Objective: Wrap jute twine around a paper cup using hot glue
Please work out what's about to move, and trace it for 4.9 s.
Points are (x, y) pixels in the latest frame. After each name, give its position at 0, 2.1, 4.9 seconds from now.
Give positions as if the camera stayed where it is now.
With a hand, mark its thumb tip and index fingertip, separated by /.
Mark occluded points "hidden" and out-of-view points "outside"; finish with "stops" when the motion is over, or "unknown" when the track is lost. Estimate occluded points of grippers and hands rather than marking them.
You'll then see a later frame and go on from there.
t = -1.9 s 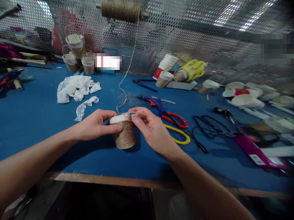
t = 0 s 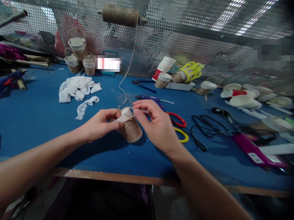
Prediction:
twine-wrapped paper cup: (130, 126) (127, 119) (129, 119)
blue hot glue gun: (152, 100) (159, 124) hidden
left hand: (124, 125)/(120, 125) (121, 118)/(119, 120) (121, 119)/(122, 122)
right hand: (134, 111)/(134, 112) (161, 126)/(147, 133) unknown

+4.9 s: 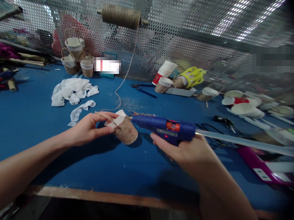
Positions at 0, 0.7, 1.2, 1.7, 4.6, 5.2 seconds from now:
blue hot glue gun: hidden (160, 138) (162, 126) (163, 126) hidden (161, 125)

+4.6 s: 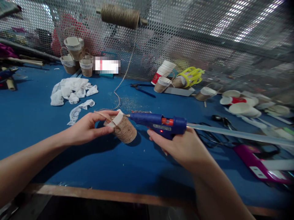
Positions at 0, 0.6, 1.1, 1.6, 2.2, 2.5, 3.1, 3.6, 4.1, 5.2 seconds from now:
twine-wrapped paper cup: (124, 128) (124, 129) (124, 129) (124, 129) (121, 122) (119, 122) (121, 137) (122, 143) (122, 146) (125, 142)
blue hot glue gun: hidden (160, 124) (160, 124) (156, 111) (152, 102) (147, 104) (149, 106) (152, 109) stops
jute twine strand: (115, 91) (115, 91) (116, 91) (115, 90) (112, 88) (109, 88) (106, 84) (121, 88) stops
left hand: (114, 129)/(116, 128) (114, 129)/(116, 128) (113, 130)/(115, 129) (114, 128)/(114, 129) (111, 121)/(110, 121) (111, 120)/(108, 122) (114, 129)/(109, 132) (116, 135)/(112, 137) (116, 136)/(110, 139) (113, 140)/(109, 140)

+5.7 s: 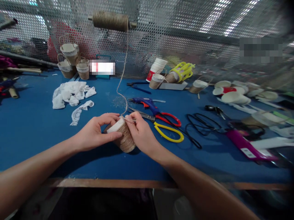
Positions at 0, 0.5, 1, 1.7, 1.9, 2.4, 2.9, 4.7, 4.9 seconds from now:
twine-wrapped paper cup: (123, 136) (124, 136) (124, 136) (123, 135) (123, 135) (118, 119) (127, 129) (122, 120) (122, 120)
blue hot glue gun: (147, 104) (147, 104) (147, 104) (147, 104) (147, 104) (147, 104) (147, 104) hidden (151, 124)
jute twine strand: (117, 91) (119, 91) (118, 92) (116, 92) (115, 91) (111, 90) (136, 72) (119, 83) (119, 83)
left hand: (121, 134)/(117, 133) (121, 134)/(121, 132) (122, 133)/(118, 134) (122, 132)/(120, 133) (121, 132)/(117, 134) (118, 127)/(115, 127) (120, 131)/(116, 131) (115, 120)/(112, 123) (115, 121)/(112, 124)
right hand: (126, 116)/(129, 122) (130, 114)/(131, 119) (127, 115)/(128, 122) (125, 118)/(127, 122) (124, 119)/(127, 123) (115, 136)/(115, 138) (142, 69)/(140, 78) unknown

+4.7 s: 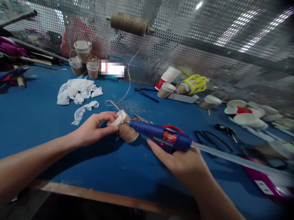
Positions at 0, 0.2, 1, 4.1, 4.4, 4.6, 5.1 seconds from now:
blue hot glue gun: hidden (159, 138) (159, 140) (158, 141) (162, 133) (165, 128) (166, 128)

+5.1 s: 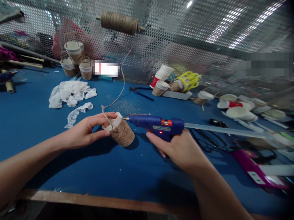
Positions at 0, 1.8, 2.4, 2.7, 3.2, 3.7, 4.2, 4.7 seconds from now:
twine-wrapped paper cup: (122, 131) (122, 130) (122, 131) (121, 131) (119, 132) (120, 136) (122, 144) (124, 149)
blue hot glue gun: (158, 126) hidden (153, 117) (157, 108) (149, 110) (148, 112) (145, 114) (145, 114)
jute twine strand: (123, 89) (123, 89) (124, 89) (122, 88) (120, 87) (116, 90) (119, 96) (122, 96)
left hand: (111, 133)/(108, 135) (110, 132)/(108, 135) (111, 132)/(109, 133) (111, 131)/(108, 134) (111, 130)/(106, 133) (111, 134)/(107, 135) (113, 138)/(111, 142) (112, 142)/(107, 146)

